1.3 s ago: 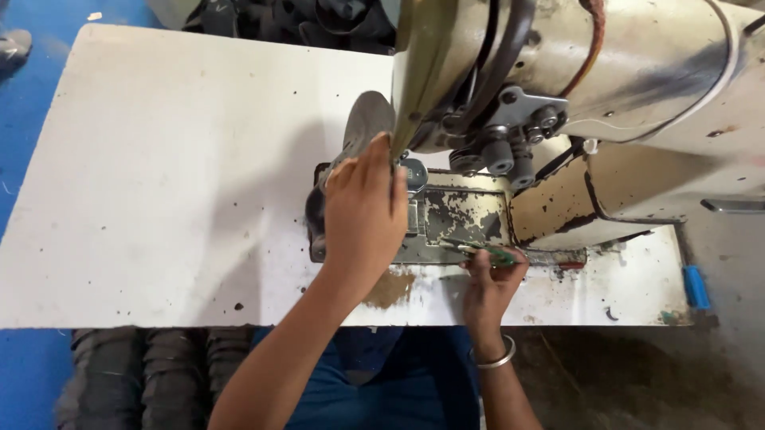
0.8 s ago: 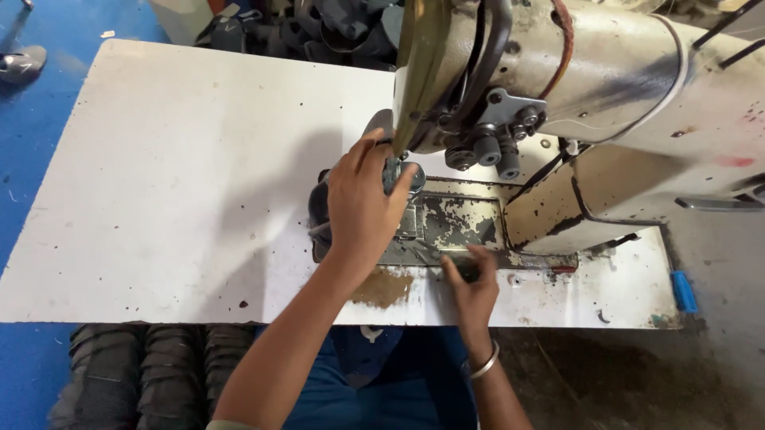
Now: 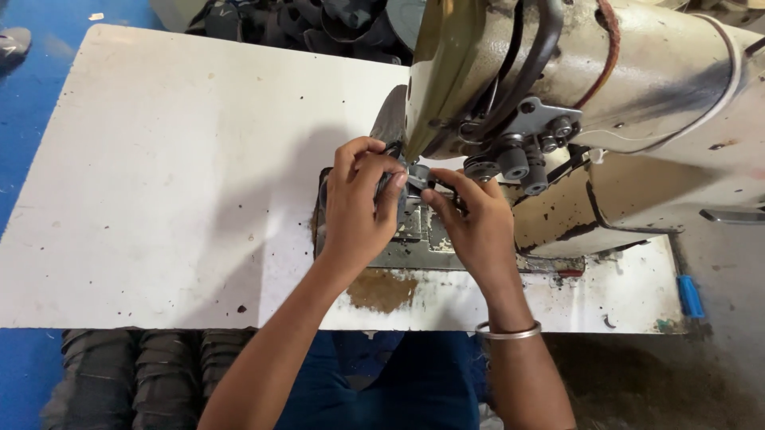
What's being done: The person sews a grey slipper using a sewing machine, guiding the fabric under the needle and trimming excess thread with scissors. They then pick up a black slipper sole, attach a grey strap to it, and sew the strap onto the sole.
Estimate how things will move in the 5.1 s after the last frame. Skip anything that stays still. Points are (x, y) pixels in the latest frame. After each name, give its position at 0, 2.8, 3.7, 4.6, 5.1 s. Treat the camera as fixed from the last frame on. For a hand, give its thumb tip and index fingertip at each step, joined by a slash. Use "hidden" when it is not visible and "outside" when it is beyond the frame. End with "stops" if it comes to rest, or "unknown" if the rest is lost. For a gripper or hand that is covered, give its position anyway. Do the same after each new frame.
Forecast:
green thread snips: hidden hidden (442, 381) (435, 316) (468, 259)
grey shoe upper: (378, 146) (355, 193) stops
left hand: (401, 173)/(397, 171) (347, 319)/(347, 313) (412, 317)/(420, 302) (382, 309)/(388, 302) (393, 318)/(397, 315)
right hand: (425, 194)/(437, 171) (738, 277)/(730, 250) (429, 384)/(415, 372) (421, 329)/(431, 315) (420, 300)/(405, 284)

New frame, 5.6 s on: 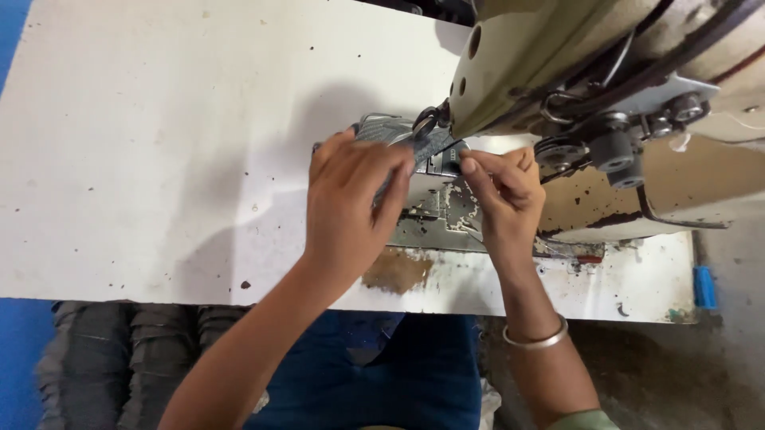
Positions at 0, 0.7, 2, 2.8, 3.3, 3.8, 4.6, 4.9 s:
grey shoe upper: (380, 141) (365, 144) (356, 140) (350, 143) (351, 142) (377, 161) (398, 136) (395, 133)
left hand: (412, 173)/(410, 168) (424, 137)/(424, 104) (419, 137)/(418, 99) (422, 147)/(428, 118) (396, 216)/(401, 211) (392, 154)/(400, 88) (413, 177)/(413, 140) (399, 172)/(404, 139)
right hand: (462, 169)/(465, 157) (451, 145)/(451, 142) (452, 143)/(450, 137) (446, 150)/(450, 135) (403, 191)/(407, 186) (465, 183)/(461, 179) (402, 247)/(396, 239) (498, 118)/(505, 104)

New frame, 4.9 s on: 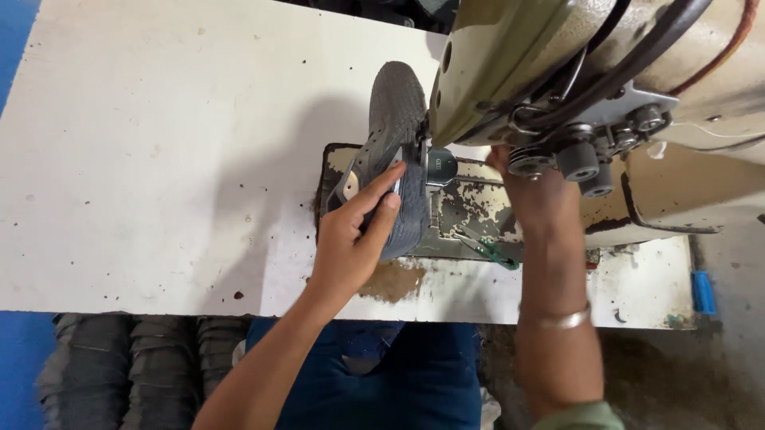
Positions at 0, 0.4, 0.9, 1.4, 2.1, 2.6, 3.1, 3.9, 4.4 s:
grey shoe upper: (392, 161) (389, 161) (395, 167) (391, 171) (393, 183) (382, 179) (388, 184) (376, 179) (382, 154)
left hand: (397, 201)/(400, 167) (396, 202)/(401, 170) (400, 188)/(405, 156) (395, 215)/(389, 170) (390, 180)/(392, 148) (388, 228)/(388, 186) (406, 191)/(400, 146) (401, 207)/(385, 174) (406, 135)/(410, 113)
right hand: (492, 144)/(499, 129) (492, 127)/(485, 141) (430, 220)/(410, 205) (422, 222)/(411, 200) (395, 249)/(386, 245) (409, 215)/(396, 212) (408, 258)/(399, 246) (418, 207)/(404, 201) (420, 271)/(414, 269)

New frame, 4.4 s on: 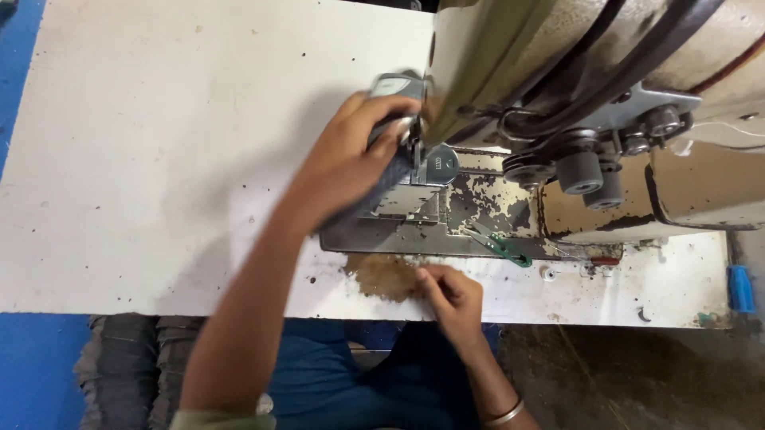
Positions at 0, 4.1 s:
left hand: (406, 129)/(412, 105) outside
right hand: (426, 270)/(420, 268) (444, 301)/(432, 294)

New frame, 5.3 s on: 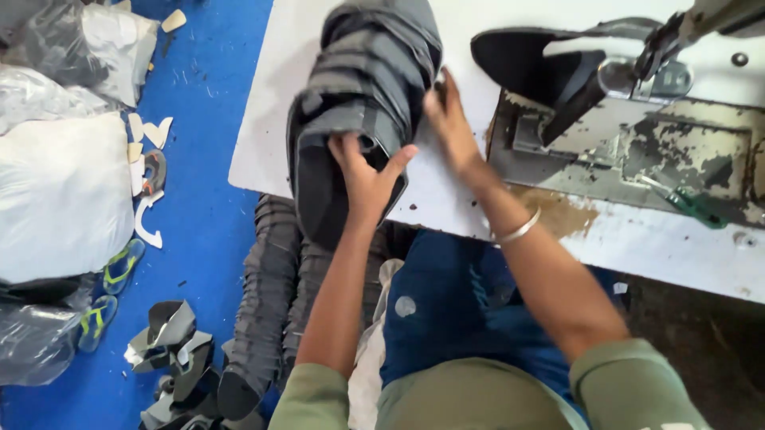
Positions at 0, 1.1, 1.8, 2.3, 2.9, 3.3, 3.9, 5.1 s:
stack of nested grey shoe uppers: (362, 113) (342, 84) stops
grey shoe upper with white logo: hidden (362, 144) (416, 173) (445, 168) (436, 157) (441, 157) (442, 165) (432, 147)
left hand: (409, 151)/(354, 122) (373, 151)/(371, 137) (446, 189)/(441, 163) (440, 187)/(449, 166) (435, 178)/(444, 163) (443, 176)/(451, 154) (430, 195)/(426, 193) (441, 164)/(446, 146)
right hand: (430, 98)/(446, 68) (410, 129)/(404, 111) (453, 239)/(457, 216) (477, 193)/(474, 173) (473, 165)/(462, 149) (484, 176)/(469, 163) (486, 203)/(464, 185) (452, 197)/(457, 168)

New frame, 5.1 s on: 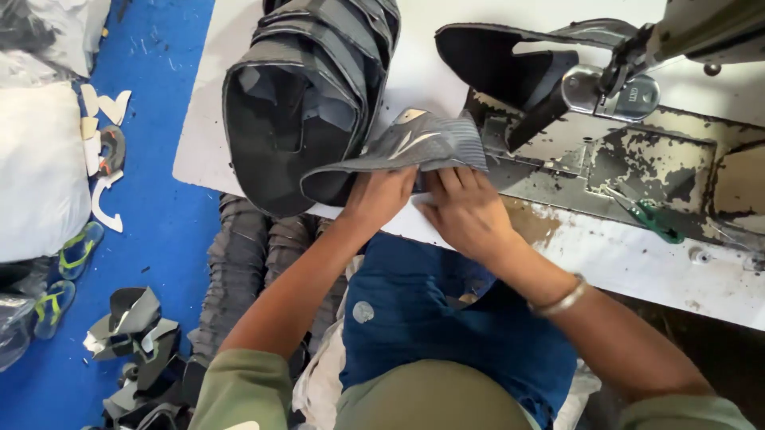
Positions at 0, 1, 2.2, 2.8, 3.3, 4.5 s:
grey shoe upper with white logo: (404, 149) (408, 151) (433, 117) (432, 122) (385, 126) (382, 149)
grey shoe upper with heel strip: hidden hidden (281, 98) (201, 245) (241, 236) hidden
left hand: (414, 168)/(420, 149) (432, 174)/(405, 176) (331, 43)/(302, 18) (223, 208)/(214, 198) (285, 211)/(281, 203) (376, 208)/(383, 171)
right hand: (422, 206)/(429, 175) (440, 222)/(426, 203) (417, 164)/(422, 142) (470, 145)/(504, 139) (445, 123)/(472, 128) (466, 181)/(466, 188)

